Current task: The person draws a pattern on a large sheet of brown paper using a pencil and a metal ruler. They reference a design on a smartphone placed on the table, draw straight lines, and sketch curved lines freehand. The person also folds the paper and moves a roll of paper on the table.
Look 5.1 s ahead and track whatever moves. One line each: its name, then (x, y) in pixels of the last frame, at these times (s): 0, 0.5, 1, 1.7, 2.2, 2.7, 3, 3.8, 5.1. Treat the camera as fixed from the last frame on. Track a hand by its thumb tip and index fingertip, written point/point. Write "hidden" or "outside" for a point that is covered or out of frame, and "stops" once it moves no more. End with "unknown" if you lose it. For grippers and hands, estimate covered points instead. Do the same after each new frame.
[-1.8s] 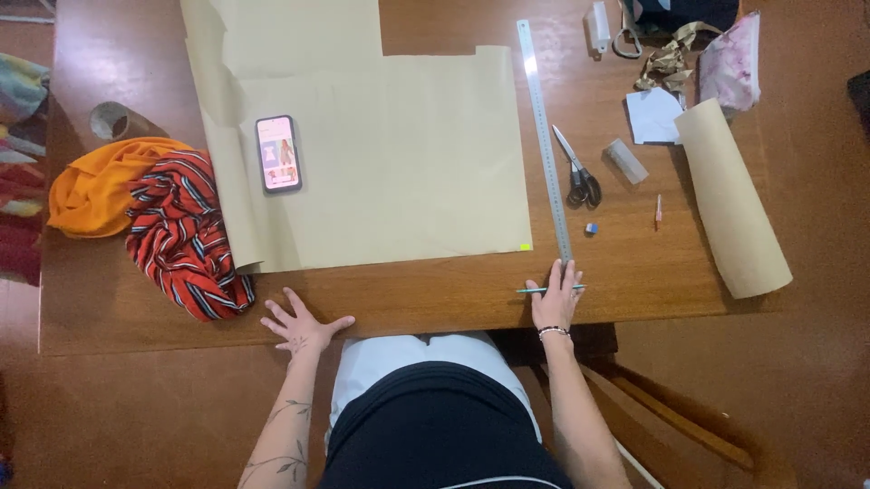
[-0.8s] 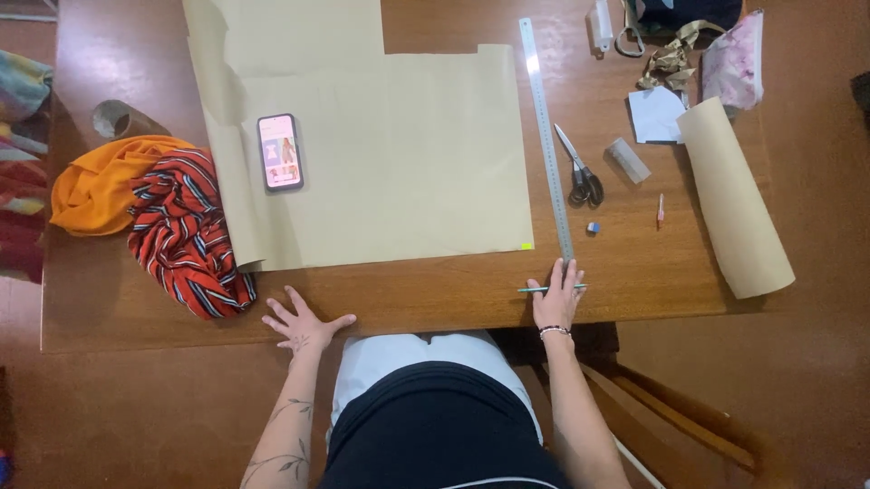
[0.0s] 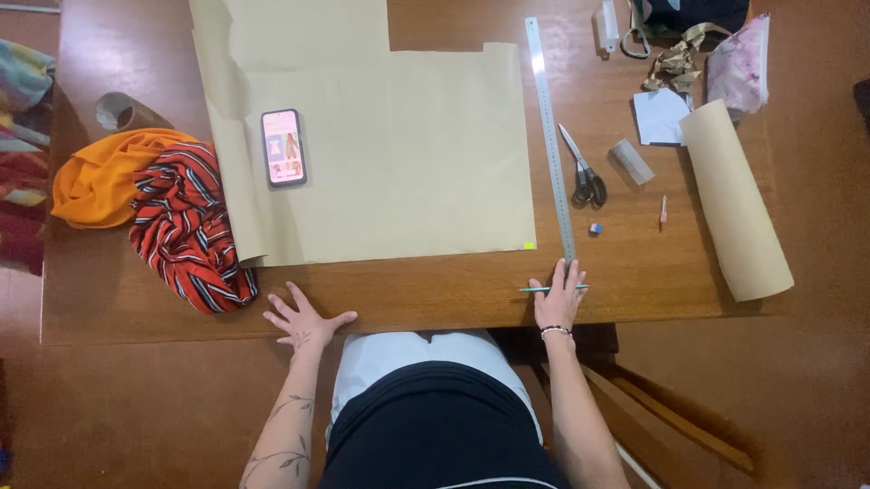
left hand: (354, 316)/(288, 282) (394, 307)/(358, 266) (423, 292)/(403, 257) (414, 300)/(396, 261) (410, 308)/(405, 271) (380, 284)/(356, 259) (356, 279)/(315, 257) (365, 299)/(309, 261) (366, 300)/(309, 259)

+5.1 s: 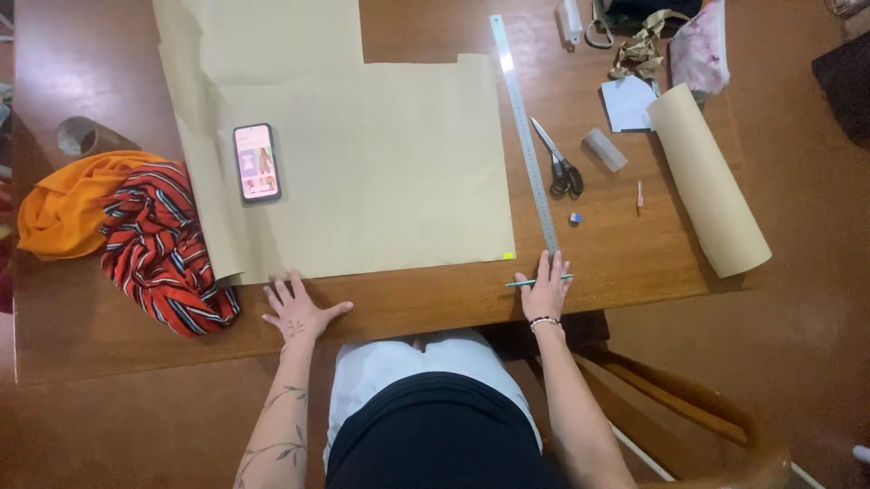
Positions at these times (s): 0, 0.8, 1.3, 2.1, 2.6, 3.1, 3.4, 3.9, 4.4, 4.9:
green pencil: (538, 280) (557, 262) (557, 280) (547, 269) (439, 210) (356, 152) (346, 148) (351, 158) (358, 169) (365, 178)
left hand: (353, 307)/(292, 271) (352, 306)/(291, 269) (350, 306)/(293, 271) (333, 288)/(281, 269) (360, 274)/(328, 253) (370, 262)/(345, 235) stops
right hand: (516, 275)/(545, 251) (570, 251)/(547, 255) (572, 268)/(548, 265) (558, 254)/(537, 254) (430, 202)/(426, 207) (348, 159)/(352, 152) (340, 157)/(341, 150) (348, 166)/(348, 159) (355, 178)/(355, 171) (364, 189)/(362, 182)

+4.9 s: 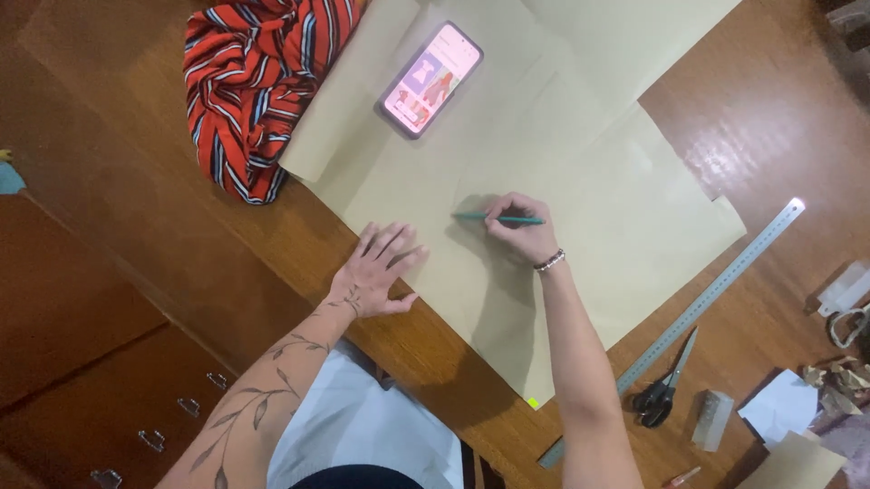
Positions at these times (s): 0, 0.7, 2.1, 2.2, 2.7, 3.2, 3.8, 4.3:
green pencil: (498, 217) (497, 247) (505, 263) (504, 262) (515, 184) (510, 185) (492, 251) (505, 307)
right hand: (485, 224)/(491, 218) (484, 255)/(489, 246) (493, 272)/(495, 265) (493, 270)/(497, 262) (494, 181)/(501, 177) (490, 183)/(494, 181) (473, 255)/(476, 251) (489, 315)/(490, 309)

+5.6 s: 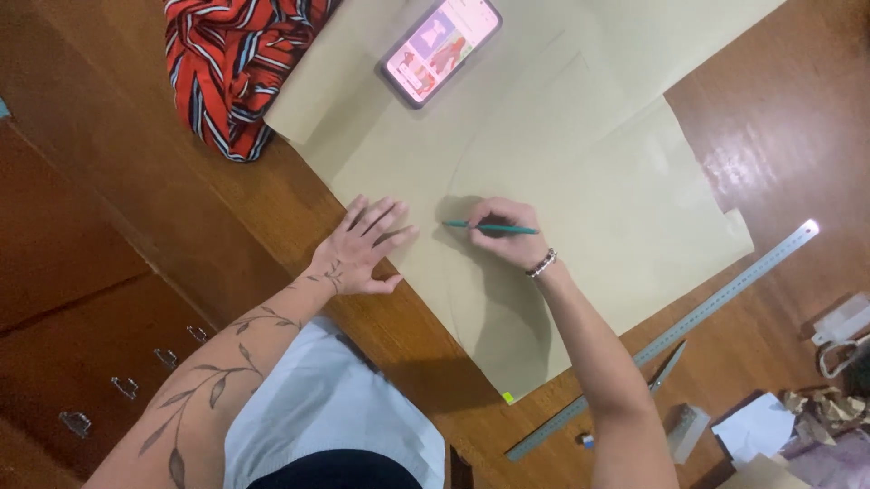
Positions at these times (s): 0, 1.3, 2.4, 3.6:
green pencil: (489, 227) (546, 123) (543, 243) (459, 458)
left hand: (401, 277)/(419, 228) (399, 276)/(419, 225) (396, 273)/(414, 225) (160, 109)/(181, 137)
right hand: (470, 231)/(472, 225) (521, 118)/(527, 115) (516, 234)/(531, 234) (456, 460)/(454, 436)

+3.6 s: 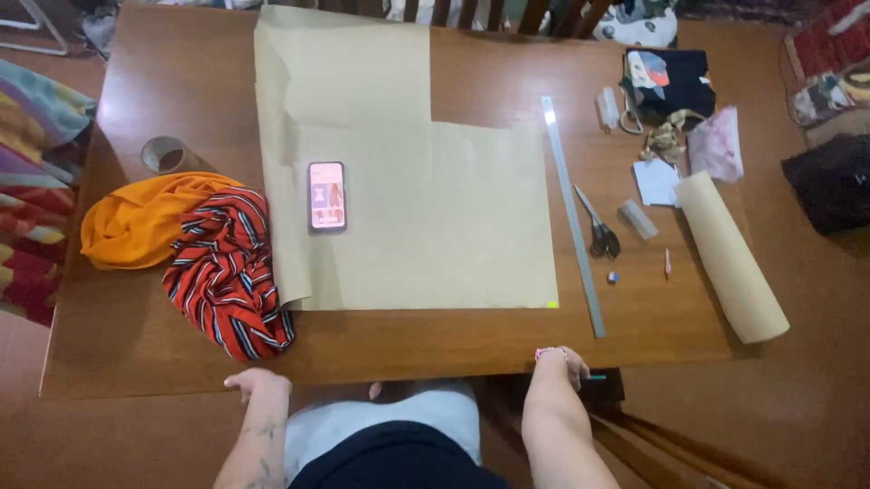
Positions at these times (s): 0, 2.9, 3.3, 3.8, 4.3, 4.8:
green pencil: (590, 378) (805, 351) (818, 295) (491, 328) (537, 307) (572, 296)
curled piece of brown paper: (730, 258) (720, 259) (734, 240) (476, 259) (483, 235) (490, 227)
left hand: (223, 383)/(243, 397) (287, 383)/(275, 381) (343, 321)/(335, 315) (465, 258)/(424, 238) (436, 285)/(431, 261) (449, 279)/(438, 261)
right hand: (588, 377)/(574, 374) (784, 320)/(791, 348) (764, 277)/(795, 286) (505, 314)/(484, 307) (540, 313)/(539, 300) (551, 297)/(563, 298)

